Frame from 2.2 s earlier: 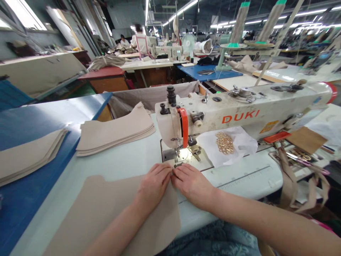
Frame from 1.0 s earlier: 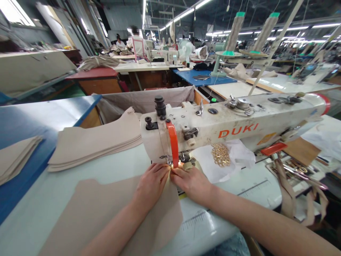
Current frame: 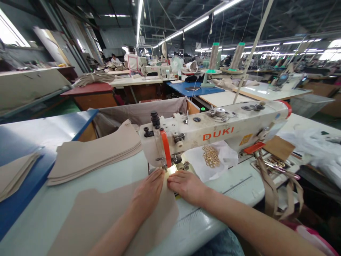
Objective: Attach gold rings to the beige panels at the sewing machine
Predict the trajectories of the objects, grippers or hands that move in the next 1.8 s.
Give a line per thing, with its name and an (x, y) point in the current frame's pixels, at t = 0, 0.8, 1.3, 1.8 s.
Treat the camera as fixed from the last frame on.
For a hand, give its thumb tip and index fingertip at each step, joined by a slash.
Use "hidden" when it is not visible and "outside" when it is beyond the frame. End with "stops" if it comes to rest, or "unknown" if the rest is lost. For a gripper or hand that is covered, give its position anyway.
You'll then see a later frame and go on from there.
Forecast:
beige fabric panel: (115, 217) (110, 222) outside (42, 246)
left hand: (161, 181)/(167, 176) (162, 178)/(167, 173) (149, 203)/(156, 191) outside/(48, 243)
right hand: (169, 189)/(169, 189) (169, 189)/(170, 188) (159, 213)/(159, 212) (158, 217)/(149, 210)

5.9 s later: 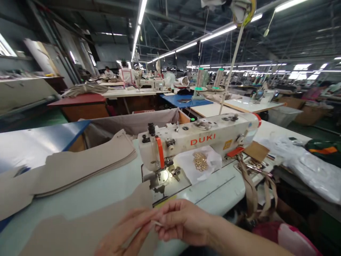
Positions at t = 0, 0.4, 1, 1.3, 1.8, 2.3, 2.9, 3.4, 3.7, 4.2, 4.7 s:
short beige strap: (157, 223) (160, 204) (146, 214) (148, 213) (152, 219) (145, 221) (142, 226) (136, 240) (137, 242) (141, 238) (143, 237)
gold ring: hidden hidden hidden (179, 179) (149, 217) (148, 216) (145, 225) (142, 234) (139, 236) (138, 241) (139, 238)
right hand: (158, 218)/(155, 220) (168, 192)/(169, 195) (188, 156)/(188, 152) (178, 180)/(179, 179) (153, 218)/(157, 212) (148, 218)/(150, 216) (146, 225)/(149, 223) (139, 236)/(146, 231) (137, 247)/(141, 238) (145, 238)/(149, 241) (145, 238)/(150, 241)

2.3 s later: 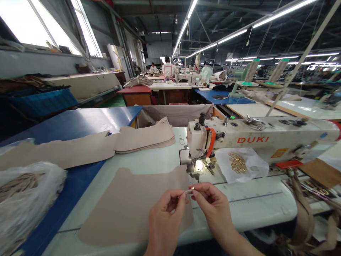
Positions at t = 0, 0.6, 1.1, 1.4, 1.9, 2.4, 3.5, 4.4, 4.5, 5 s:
beige fabric panel: (134, 203) (134, 203) (134, 203) (134, 203) (134, 203) (134, 203) (134, 203) (134, 203) (134, 203) (140, 200)
short beige strap: (188, 192) (187, 196) (182, 203) (182, 205) (185, 204) (187, 203) (191, 198) (188, 198) (188, 199) (195, 188)
gold ring: (192, 190) (189, 195) (187, 201) (184, 202) (183, 205) (185, 203) (188, 199) (184, 198) (184, 199) (191, 187)
left hand: (186, 197)/(187, 198) (188, 196)/(186, 198) (190, 201)/(186, 202) (185, 205)/(182, 207) (184, 207)/(179, 209) (188, 205)/(184, 206) (189, 202)/(189, 202) (184, 199)/(179, 197) (185, 199)/(179, 196) (185, 183)/(188, 171)
right hand: (193, 191)/(192, 190) (191, 195)/(191, 195) (187, 201)/(189, 200) (184, 208)/(185, 203) (188, 205)/(191, 209) (189, 205)/(193, 209) (192, 200)/(192, 202) (194, 202)/(193, 202) (193, 202)/(192, 203) (197, 191)/(198, 191)

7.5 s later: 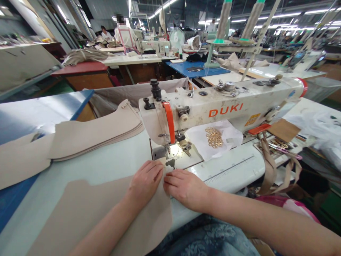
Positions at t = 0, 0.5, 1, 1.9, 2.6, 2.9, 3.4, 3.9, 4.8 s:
beige fabric panel: (101, 215) (102, 214) (100, 216) (108, 202) (119, 181) (120, 183) (116, 191) stops
left hand: (163, 169)/(166, 172) (163, 169)/(166, 171) (163, 169)/(167, 171) (165, 162)/(169, 161) (166, 152)/(169, 153) (166, 152)/(169, 153) (164, 159)/(169, 156) (164, 158)/(169, 156) (165, 155)/(168, 152)
right hand: (167, 191)/(167, 191) (167, 179)/(167, 179) (165, 177)/(167, 178) (169, 171)/(170, 171) (171, 159)/(172, 161) (171, 160)/(172, 161) (170, 166)/(172, 167) (171, 165)/(170, 166) (171, 163)/(171, 164)

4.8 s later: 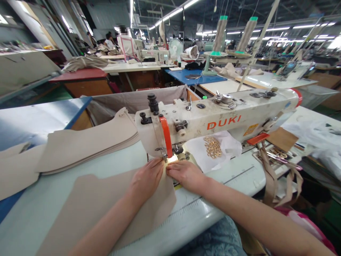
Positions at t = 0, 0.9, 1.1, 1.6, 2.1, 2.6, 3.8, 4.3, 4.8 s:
beige fabric panel: (109, 209) outside outside (86, 137) (79, 144) stops
beige fabric panel: (19, 172) (19, 172) (19, 172) (19, 172) outside (88, 233) (86, 253) stops
left hand: (162, 166)/(166, 163) outside/(54, 247) (21, 132)/(48, 117) (91, 154)/(78, 141) outside (136, 233)/(139, 215) unknown
right hand: (168, 175)/(168, 176) (162, 205)/(153, 198) (163, 204)/(154, 202) (165, 202)/(157, 201) (164, 206)/(159, 203) (159, 208)/(151, 191) (156, 215)/(143, 204) (152, 214)/(142, 202) (155, 224)/(157, 217)

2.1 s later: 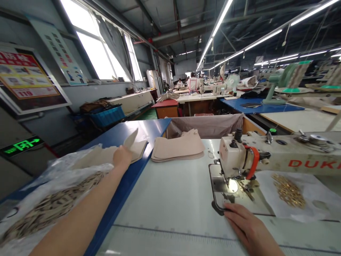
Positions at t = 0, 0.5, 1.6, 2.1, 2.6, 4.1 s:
beige fabric panel: (118, 149) (177, 205) (182, 216) stops
short beige strap: hidden hidden hidden hidden (232, 219) (222, 219)
left hand: (132, 145)/(132, 145) (201, 231)/(203, 216) (80, 188)/(81, 196) unknown
right hand: (231, 220)/(223, 215) (226, 219)/(219, 198) (218, 226)/(209, 208) (216, 222)/(208, 206) (235, 224)/(229, 223) (275, 177)/(273, 178)

